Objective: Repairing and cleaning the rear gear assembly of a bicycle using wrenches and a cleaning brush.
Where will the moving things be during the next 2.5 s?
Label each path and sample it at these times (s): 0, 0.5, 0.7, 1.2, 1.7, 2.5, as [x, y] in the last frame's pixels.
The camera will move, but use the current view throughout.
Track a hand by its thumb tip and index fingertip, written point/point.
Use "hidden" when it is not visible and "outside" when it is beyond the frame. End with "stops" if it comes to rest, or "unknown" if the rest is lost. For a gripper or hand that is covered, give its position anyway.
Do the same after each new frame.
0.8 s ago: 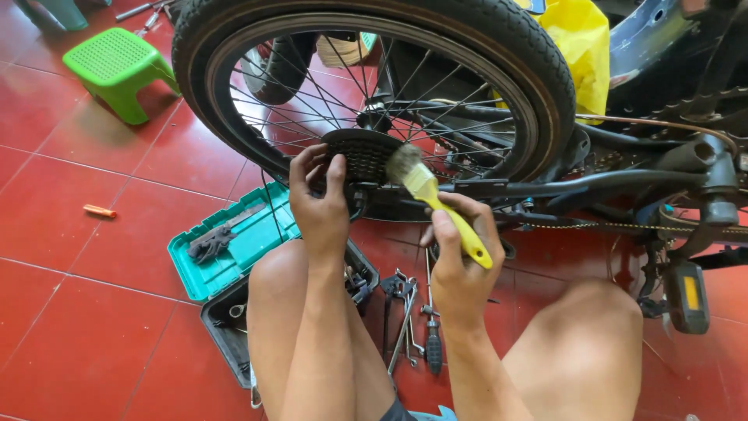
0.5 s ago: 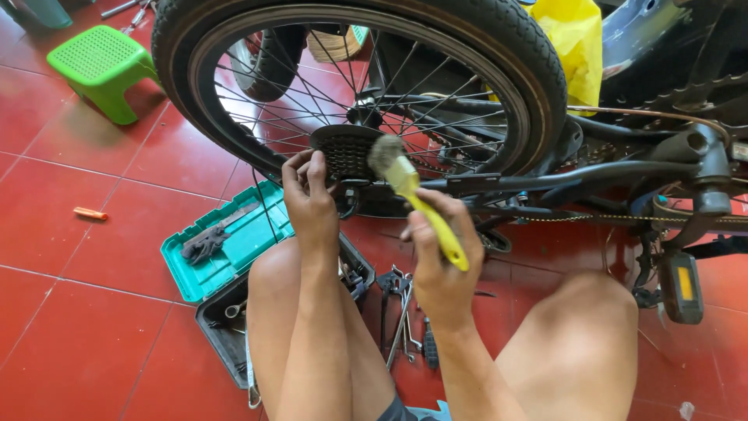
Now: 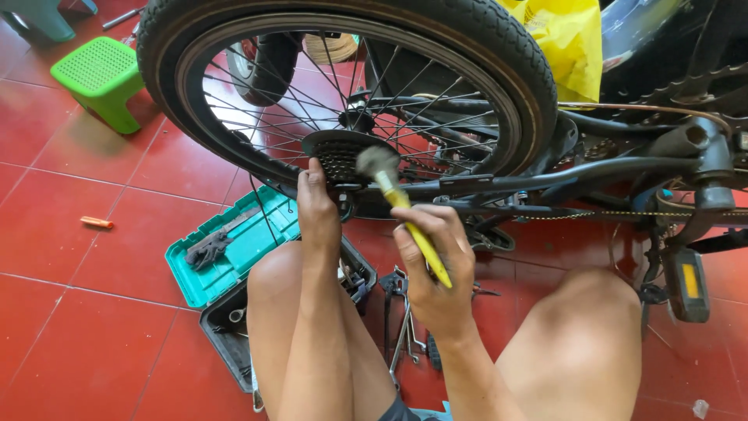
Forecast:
yellow-handled cleaning brush: [403, 213] [421, 210] [411, 206] [394, 207] stops
left hand: [312, 168]/[331, 181] [314, 157]/[336, 167] [326, 159]/[306, 157] [317, 163]/[316, 169] [316, 167]/[333, 182] [321, 164]/[314, 162]
right hand: [402, 228]/[396, 208] [427, 232]/[423, 205] [423, 232]/[420, 202] [410, 228]/[404, 204] [407, 235]/[405, 212] [402, 234]/[397, 218]

